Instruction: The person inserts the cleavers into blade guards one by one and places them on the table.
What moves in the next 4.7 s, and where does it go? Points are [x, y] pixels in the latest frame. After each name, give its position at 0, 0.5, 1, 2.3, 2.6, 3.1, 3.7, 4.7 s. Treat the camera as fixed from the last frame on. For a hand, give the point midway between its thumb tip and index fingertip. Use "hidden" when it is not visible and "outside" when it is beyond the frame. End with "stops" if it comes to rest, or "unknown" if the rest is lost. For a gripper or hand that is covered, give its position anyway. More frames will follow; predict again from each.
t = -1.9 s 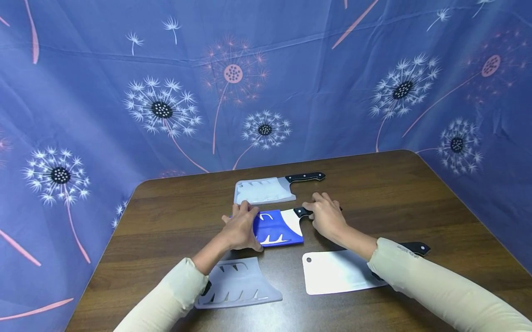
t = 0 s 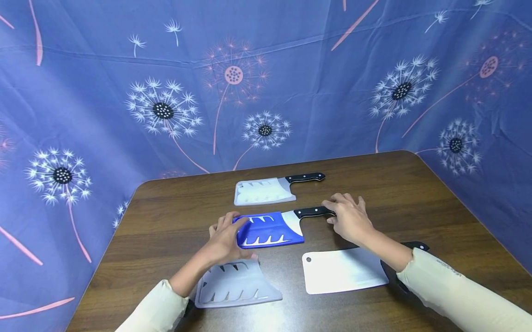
steel cleaver with black handle: [361, 267] [361, 267] [361, 267] [361, 267] [360, 267] [359, 257] [356, 234] [349, 229]
translucent white blade guard: [236, 284] [236, 284] [236, 284] [239, 283] [241, 284] [244, 275] [244, 249] hidden
left hand: [257, 239] [250, 254] [247, 272] [243, 287] [244, 288] [246, 279] [243, 253] unknown
right hand: [332, 213] [357, 222] [375, 234] [391, 250] [392, 250] [397, 243] [403, 228] [396, 221]

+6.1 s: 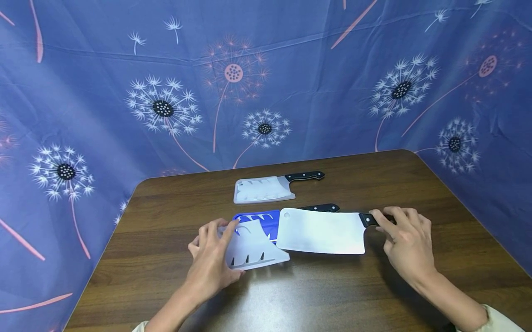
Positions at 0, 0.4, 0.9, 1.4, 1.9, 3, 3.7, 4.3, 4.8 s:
steel cleaver with black handle: [339, 231] [338, 235] [336, 240] [336, 240] [330, 238] [320, 249] [297, 258] [289, 261] [288, 264]
translucent white blade guard: [245, 247] [243, 248] [242, 252] [238, 247] [241, 249] [241, 250] [259, 260] [267, 263] [267, 266]
left hand: [245, 249] [242, 250] [242, 253] [236, 249] [240, 250] [241, 253] [260, 261] [266, 264] [266, 268]
right hand: [391, 224] [389, 225] [386, 231] [387, 234] [380, 233] [367, 238] [335, 246] [327, 248] [327, 250]

